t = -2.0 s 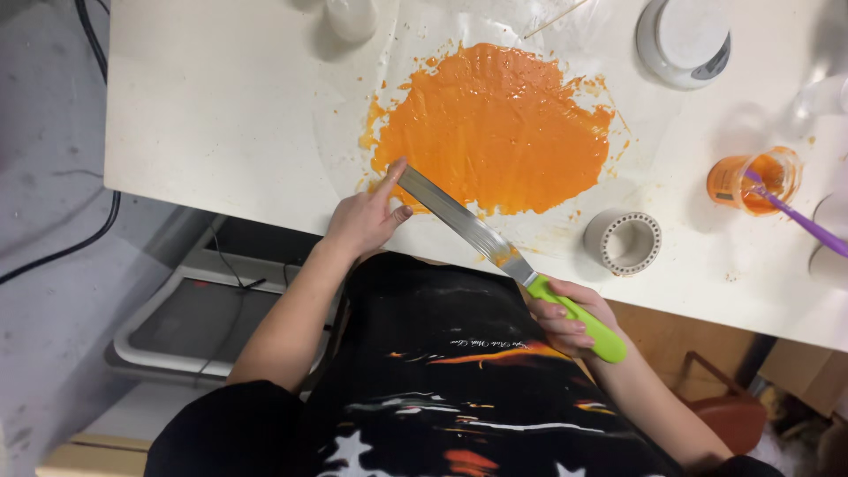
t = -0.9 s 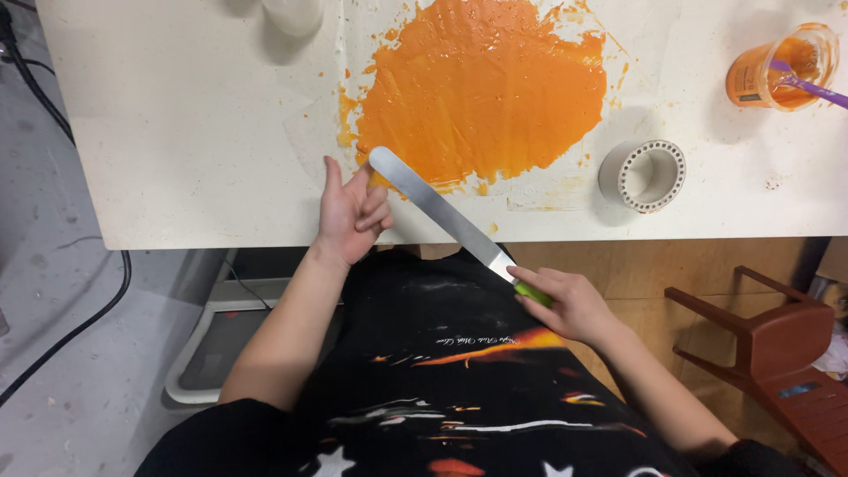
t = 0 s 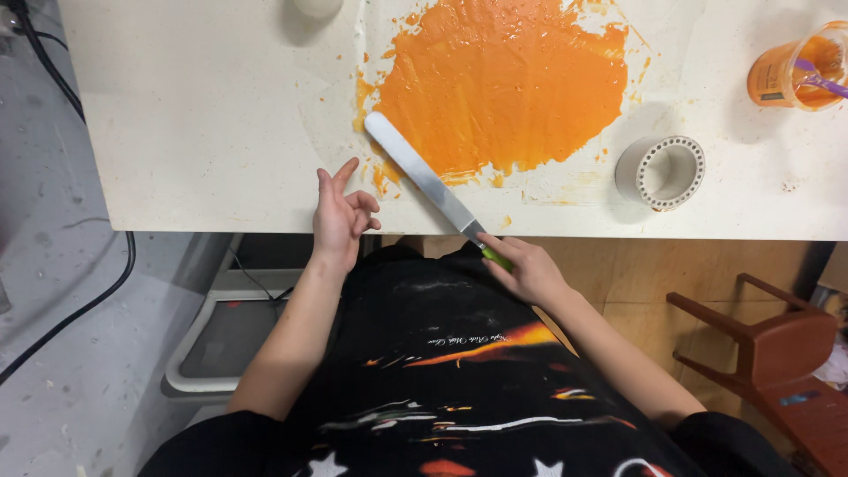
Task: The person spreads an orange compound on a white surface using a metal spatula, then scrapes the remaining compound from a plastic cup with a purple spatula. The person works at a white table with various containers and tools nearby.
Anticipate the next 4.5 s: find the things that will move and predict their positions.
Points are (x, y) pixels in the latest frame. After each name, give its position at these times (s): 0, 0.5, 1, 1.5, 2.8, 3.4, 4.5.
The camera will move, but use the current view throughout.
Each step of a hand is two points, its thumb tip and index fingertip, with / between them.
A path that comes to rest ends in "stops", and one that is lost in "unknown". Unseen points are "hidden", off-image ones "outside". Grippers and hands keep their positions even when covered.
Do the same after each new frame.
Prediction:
metal offset spatula with green handle: (448, 204) (489, 206) (490, 185) (491, 159) (510, 172) (480, 156) (490, 165)
left hand: (318, 168)/(358, 157) (344, 129)/(374, 124) (354, 98)/(388, 101) (332, 95)/(384, 105) (321, 67)/(377, 82) (295, 70)/(351, 84) (306, 70)/(345, 79)
right hand: (482, 260)/(472, 228) (524, 266)/(516, 234) (518, 239)/(511, 209) (523, 217)/(515, 185) (554, 223)/(537, 193) (518, 212)/(504, 179) (525, 229)/(517, 200)

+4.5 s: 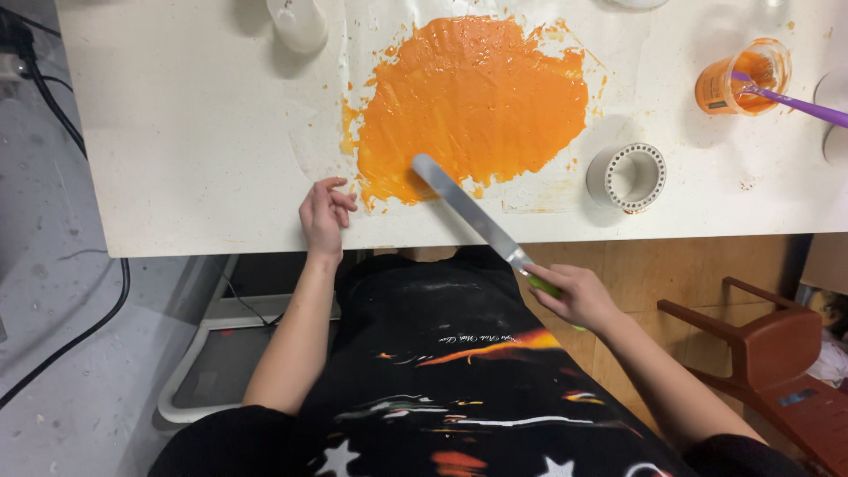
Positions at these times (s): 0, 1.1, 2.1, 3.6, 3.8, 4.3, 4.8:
metal offset spatula with green handle: (490, 231) (483, 225) (493, 239) (496, 243) (507, 221) (485, 213) (565, 150)
left hand: (315, 166)/(350, 166) (318, 149)/(354, 154) (318, 155)/(351, 160) (316, 155)/(348, 160) (316, 153)/(348, 158) (319, 130)/(352, 137) (312, 119)/(346, 127)
right hand: (529, 290)/(520, 264) (519, 277)/(508, 250) (531, 294)/(521, 267) (542, 299)/(531, 273) (546, 283)/(539, 256) (521, 263)/(509, 237) (573, 216)/(596, 173)

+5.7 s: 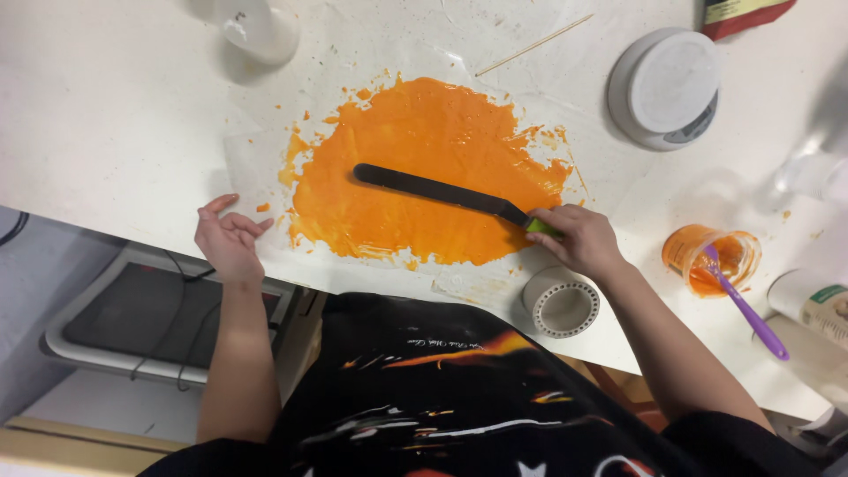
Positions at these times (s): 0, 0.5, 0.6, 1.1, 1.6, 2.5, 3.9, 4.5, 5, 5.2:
metal offset spatula with green handle: (470, 200) (471, 185) (473, 183) (473, 188) (483, 171) (509, 107) (527, 113) (544, 78) (508, 176) (494, 188)
left hand: (184, 186)/(234, 174) (184, 186)/(234, 175) (186, 187)/(235, 177) (193, 185)/(241, 177) (195, 181)/(244, 173) (197, 179)/(245, 173) (209, 178)/(250, 167) (206, 175)/(249, 166) (225, 170)/(265, 165) (366, 200)/(381, 184)
right hand: (511, 231)/(514, 206) (512, 217)/(517, 187) (515, 216)/(518, 185) (519, 218)/(521, 188) (527, 206)/(530, 176) (550, 144)/(557, 110) (565, 150)/(573, 114) (580, 126)/(592, 88) (546, 210)/(524, 209) (522, 236)/(488, 233)

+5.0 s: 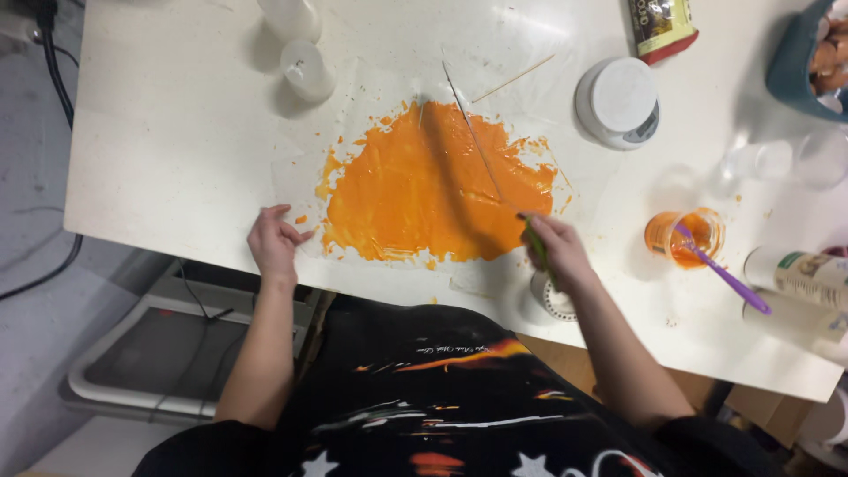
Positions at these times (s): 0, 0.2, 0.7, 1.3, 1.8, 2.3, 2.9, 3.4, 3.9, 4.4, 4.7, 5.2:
metal offset spatula with green handle: (493, 183) (483, 190) (495, 239) (515, 325) (497, 284) (493, 275) (490, 277) (512, 280) (487, 281) (485, 263) (467, 256) (491, 256)
left hand: (264, 192)/(293, 190) (380, 208)/(390, 198) (485, 231)/(489, 288) (451, 182)/(492, 210) (480, 226)/(477, 232) (443, 236)/(457, 206) (428, 205)/(465, 202) (451, 225)/(475, 183) (444, 187)/(475, 210) (453, 194)/(445, 224) (461, 201)/(460, 190) (476, 166)/(483, 194)
right hand: (527, 206)/(510, 210) (510, 226)/(482, 228) (519, 301)/(523, 285) (541, 383)/(552, 366) (518, 345)/(531, 329) (496, 340)/(511, 327) (489, 329)/(503, 317) (510, 331)/(526, 315) (488, 330)/(504, 312) (471, 312)/(490, 300) (452, 312)/(471, 302) (469, 301)/(490, 293)

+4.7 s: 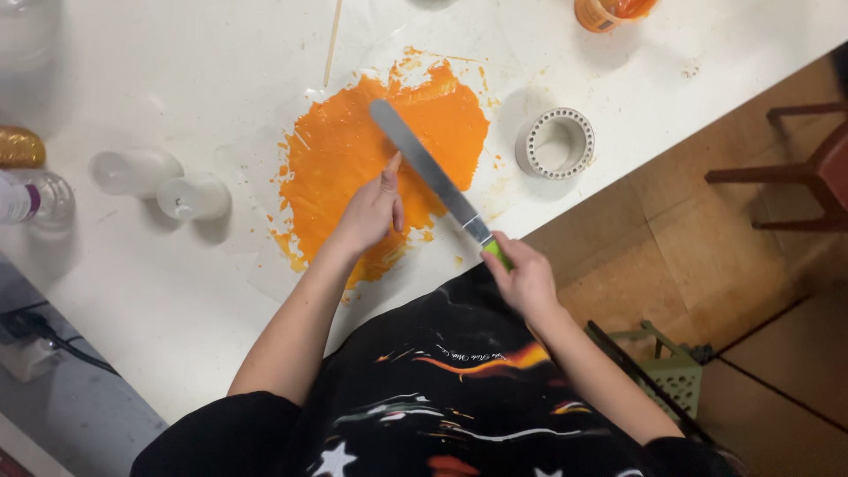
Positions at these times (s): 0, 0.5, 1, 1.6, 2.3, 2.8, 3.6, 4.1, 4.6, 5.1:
metal offset spatula with green handle: (452, 199) (462, 183) (439, 215) (497, 186) (472, 181) (490, 200) (491, 199) (493, 163) (509, 227) (472, 178)
left hand: (391, 167)/(395, 155) (363, 131)/(410, 140) (318, 171)/(352, 162) (325, 172)/(362, 165) (313, 180)/(352, 169) (327, 188)/(363, 177) (382, 185)/(392, 174) (246, 181)/(221, 161) (265, 190)/(230, 168) (305, 180)/(283, 157)
right hand: (482, 253)/(491, 230) (479, 234)/(492, 211) (458, 250)/(465, 225) (503, 222)/(521, 202) (478, 213)/(495, 191) (491, 231)/(507, 215) (512, 234)/(499, 223) (497, 189)/(514, 173) (521, 266)/(533, 249) (493, 227)/(507, 203)

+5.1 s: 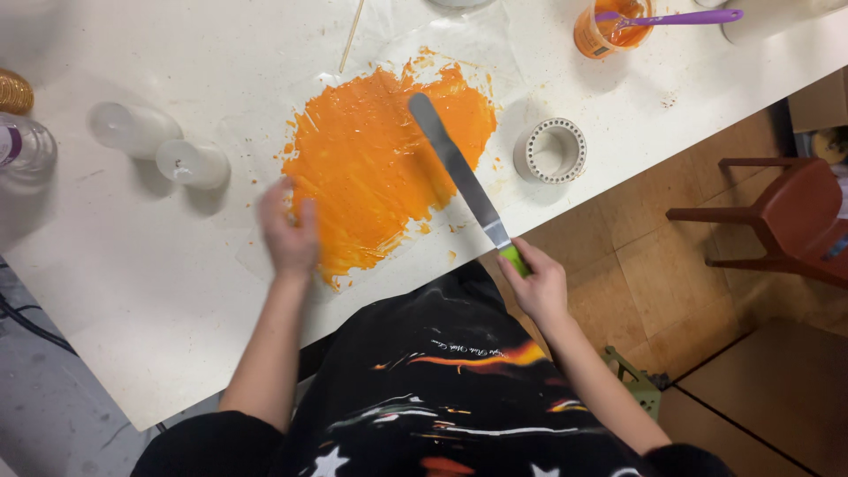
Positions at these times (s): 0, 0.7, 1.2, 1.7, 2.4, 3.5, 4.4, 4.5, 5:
metal offset spatula with green handle: (476, 199) (465, 205) (518, 250) (495, 257) (473, 257) (440, 225) (479, 229) (460, 221) (472, 214)
left hand: (310, 184)/(290, 158) (442, 202)/(439, 145) (416, 190)/(404, 136) (405, 217)/(404, 168) (356, 149)/(384, 146) (331, 194)/(341, 187) (328, 183)/(339, 177) stops
right hand: (493, 248)/(507, 226) (496, 261)/(507, 238) (550, 305)/(558, 282) (522, 302)/(525, 282) (513, 311)/(519, 288) (464, 257)/(469, 232) (503, 264)/(510, 241) (482, 255)/(489, 230) (494, 253)/(503, 232)

